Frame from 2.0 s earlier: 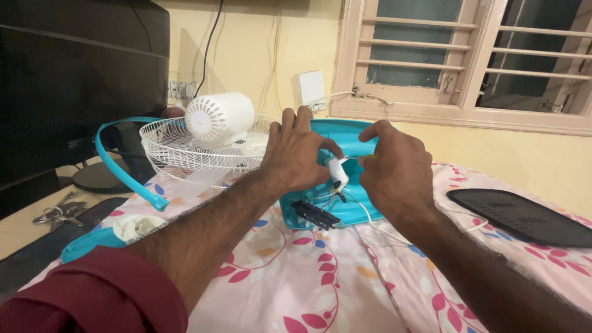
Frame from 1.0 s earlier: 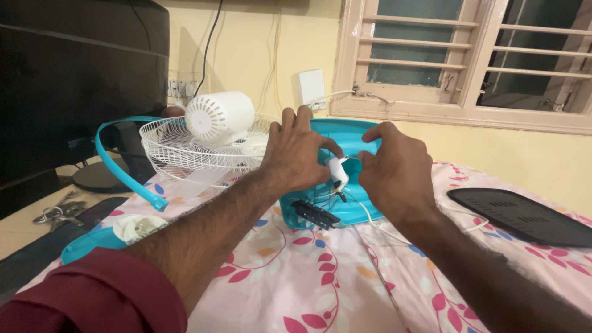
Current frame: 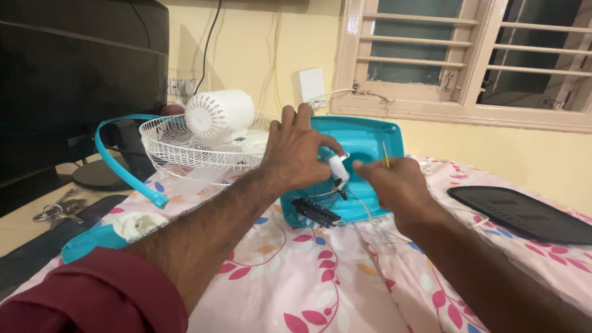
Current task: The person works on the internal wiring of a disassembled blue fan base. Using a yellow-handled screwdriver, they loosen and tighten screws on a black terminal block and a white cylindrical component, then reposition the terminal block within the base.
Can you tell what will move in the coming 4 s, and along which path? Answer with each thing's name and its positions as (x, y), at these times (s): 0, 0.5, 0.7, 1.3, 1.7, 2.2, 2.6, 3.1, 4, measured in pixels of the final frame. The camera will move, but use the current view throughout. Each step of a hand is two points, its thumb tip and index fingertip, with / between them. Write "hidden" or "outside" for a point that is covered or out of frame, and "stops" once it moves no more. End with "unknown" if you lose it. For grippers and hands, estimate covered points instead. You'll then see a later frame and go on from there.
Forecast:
yellow-handled screwdriver: (387, 161) (362, 147) (360, 143) (359, 151) (417, 162) (477, 200) (490, 213) (502, 191) (362, 197)
white cylindrical capacitor: (339, 169) (338, 169) (338, 169) (336, 170) (332, 171) (328, 177) (327, 177) (320, 191) (326, 194)
left hand: (318, 171)/(339, 157) (329, 174)/(338, 156) (329, 175)/(338, 157) (318, 175)/(326, 159) (310, 173)/(324, 161) (303, 176)/(316, 167) (303, 176)/(313, 168) (302, 175)/(316, 166) (341, 216)/(314, 195)
right hand: (359, 166)/(369, 180) (346, 152)/(353, 169) (349, 156)/(354, 168) (347, 163)/(355, 162) (390, 171)/(394, 183) (465, 224)/(465, 223) (471, 235)/(470, 240) (472, 204)/(471, 211) (347, 218)/(354, 196)

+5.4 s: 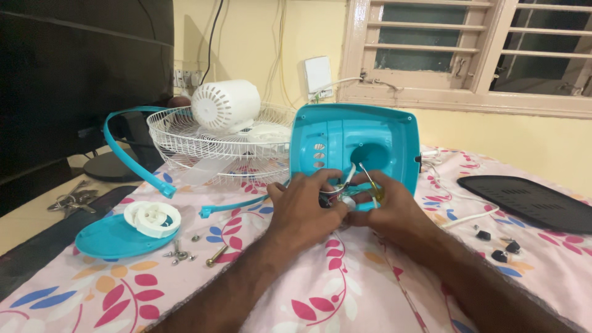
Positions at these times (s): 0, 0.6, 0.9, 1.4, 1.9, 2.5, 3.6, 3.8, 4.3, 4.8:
yellow-handled screwdriver: (376, 189) (378, 186) (392, 183) (398, 179) (390, 177) (389, 186) (393, 181) (388, 183) (398, 181) (381, 185)
white cylindrical capacitor: (346, 202) (358, 215) stops
black switch block with white buttons: (326, 201) (343, 215) (341, 213) (338, 216) (343, 220) (345, 223) (348, 224) (347, 226) (336, 220) (339, 223)
left hand: (345, 209)/(339, 178) (345, 197)/(342, 173) (341, 195)/(342, 168) (339, 196)/(338, 163) (334, 199)/(343, 173) (341, 186)/(337, 166) (345, 190)/(342, 174) (346, 191)/(346, 175) (337, 185)/(336, 165) (339, 187)/(338, 170)
right hand: (344, 219)/(348, 184) (359, 203)/(354, 210) (365, 190)/(361, 178) (361, 181)/(359, 185) (361, 182)/(357, 189) (348, 186)/(353, 177) (359, 183)/(354, 184) (353, 186)/(357, 187) (364, 186)/(369, 182) (353, 187)/(353, 188)

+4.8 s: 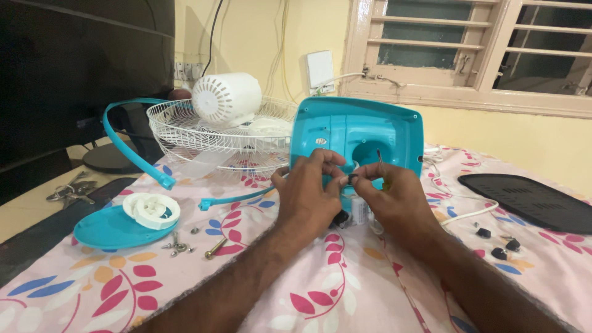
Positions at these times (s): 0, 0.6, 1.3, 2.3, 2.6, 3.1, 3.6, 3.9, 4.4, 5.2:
yellow-handled screwdriver: (385, 180) (392, 175) (405, 178) (395, 181) (391, 179) (392, 182) (401, 184) (408, 181) (400, 201) (403, 177)
black switch block with white buttons: (340, 217) (340, 217) (338, 215) (333, 177) (331, 180) (343, 177) (343, 181) (346, 177) (352, 175) (341, 173)
left hand: (342, 182)/(341, 164) (340, 182)/(338, 166) (318, 192)/(327, 175) (332, 186)/(320, 144) (328, 177)/(329, 157) (335, 179)/(347, 151) (315, 171)/(330, 142) (318, 156)/(311, 184) (332, 161)/(323, 180) (331, 182)/(324, 151)
right hand: (356, 181)/(355, 183) (359, 179)/(354, 181) (370, 181)/(367, 173) (356, 191)/(364, 170) (353, 190)/(365, 168) (348, 182)/(349, 161) (361, 182)/(355, 175) (368, 193)/(359, 177) (380, 173)/(371, 166) (369, 165)/(362, 181)

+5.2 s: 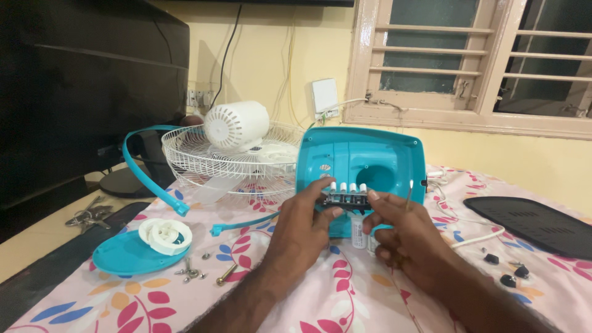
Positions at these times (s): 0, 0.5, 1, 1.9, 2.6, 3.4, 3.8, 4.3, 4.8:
yellow-handled screwdriver: (407, 203) (399, 199) (389, 204) hidden (395, 200) (383, 212) (391, 211) (400, 209) (404, 209)
black switch block with white buttons: (347, 200) (346, 201) (350, 199) (351, 206) (350, 204) (351, 211) (346, 203) (343, 203) (345, 197)
left hand: (338, 210)/(330, 179) (322, 218)/(332, 186) (345, 211)/(336, 185) (349, 216)/(339, 193) (347, 214)/(341, 186) (349, 221)/(348, 194) (336, 206)/(323, 183) (325, 210)/(320, 187) (331, 208)/(326, 186)
right hand: (374, 192)/(368, 208) (356, 214)/(361, 193) (360, 212)/(364, 191) (351, 219)/(360, 192) (353, 219)/(357, 187) (352, 221)/(359, 202) (352, 214)/(364, 194) (357, 213)/(359, 198) (361, 209)/(367, 188)

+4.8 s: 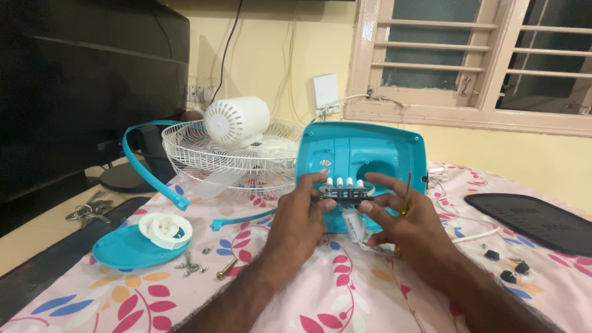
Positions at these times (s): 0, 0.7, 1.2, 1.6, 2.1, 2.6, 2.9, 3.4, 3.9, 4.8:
yellow-handled screwdriver: (405, 205) (408, 206) (386, 207) (392, 205) (403, 202) (413, 199) (415, 199) (406, 201) (410, 199) (414, 199)
black switch block with white buttons: (345, 193) (349, 193) (352, 201) (353, 200) (346, 192) (346, 194) (350, 195) (354, 203) stops
left hand: (332, 204)/(327, 182) (322, 204)/(331, 179) (321, 205)/(332, 193) (320, 207)/(328, 192) (320, 203)/(328, 200) (325, 208)/(330, 175) (323, 207)/(334, 176) (327, 215)/(345, 178) (339, 227)/(348, 191) (329, 217)/(337, 188)
right hand: (361, 205)/(367, 184) (375, 199)/(371, 191) (346, 216)/(356, 189) (351, 214)/(359, 193) (352, 219)/(369, 188) (367, 211)/(374, 207) (370, 210)/(376, 208) (358, 218)/(369, 189) (359, 219)/(374, 206) (363, 220)/(380, 204)

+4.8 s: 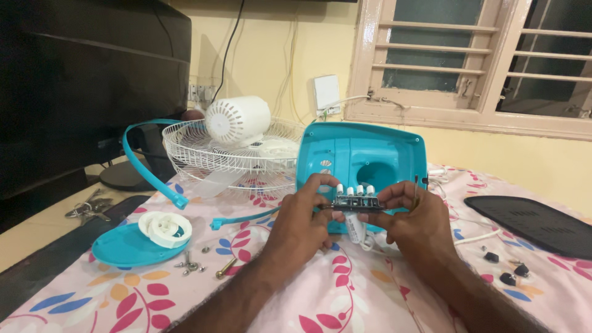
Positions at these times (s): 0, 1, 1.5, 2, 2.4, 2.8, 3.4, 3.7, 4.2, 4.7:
yellow-handled screwdriver: (415, 199) (403, 199) (399, 204) hidden hidden hidden hidden hidden hidden (395, 198)
black switch block with white buttons: (356, 203) (347, 198) (346, 199) (343, 202) (341, 202) (339, 207) (344, 205) (341, 204) (341, 200) (347, 201)
left hand: (330, 215)/(338, 186) (327, 209)/(330, 182) (316, 207)/(320, 185) (315, 203)/(322, 193) (310, 203)/(319, 199) (306, 205)/(318, 202) (311, 202)/(320, 200) (309, 205)/(319, 202) (315, 201)/(322, 189) (312, 208)/(335, 182)
right hand: (364, 218)/(380, 203) (352, 214)/(364, 188) (354, 214)/(362, 198) (349, 218)/(355, 181) (348, 219)/(355, 184) (343, 226)/(349, 193) (342, 221)/(344, 185) (342, 219)/(341, 190) (342, 215)/(368, 185) (348, 213)/(372, 206)

